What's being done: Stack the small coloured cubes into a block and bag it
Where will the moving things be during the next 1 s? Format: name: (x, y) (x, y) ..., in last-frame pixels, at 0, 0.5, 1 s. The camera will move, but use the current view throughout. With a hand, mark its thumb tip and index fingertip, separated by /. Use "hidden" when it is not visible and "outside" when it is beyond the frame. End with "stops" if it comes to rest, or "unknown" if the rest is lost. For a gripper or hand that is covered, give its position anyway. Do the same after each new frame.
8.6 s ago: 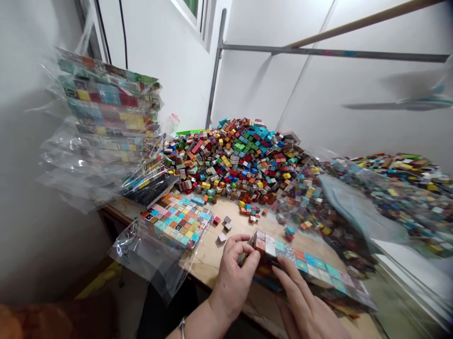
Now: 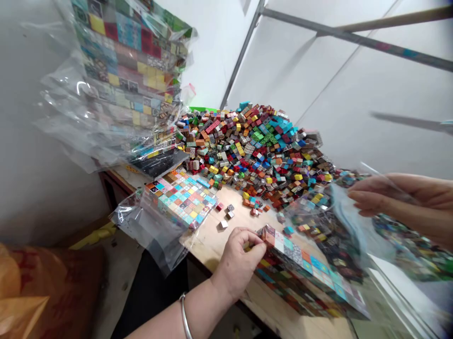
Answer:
left hand: (264, 245)/(266, 247) (261, 233)/(262, 235) (270, 231)/(275, 237)

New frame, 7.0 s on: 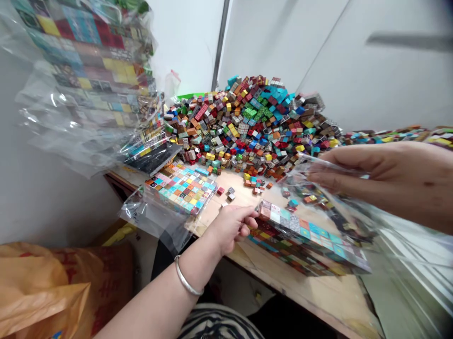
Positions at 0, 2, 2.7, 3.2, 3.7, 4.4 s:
clear plastic bag with block of coloured cubes: (306, 232) (325, 236) (311, 233) (319, 238) (332, 241) (311, 235)
left hand: (257, 208)/(258, 217) (267, 213)/(255, 221) (275, 222)/(255, 222) (274, 222)/(253, 222) (271, 221)/(252, 223) (267, 217)/(251, 222)

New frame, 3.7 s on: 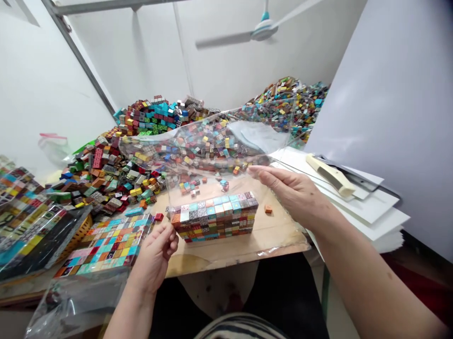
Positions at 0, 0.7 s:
right hand: (262, 175)/(251, 169) (238, 200)/(235, 197)

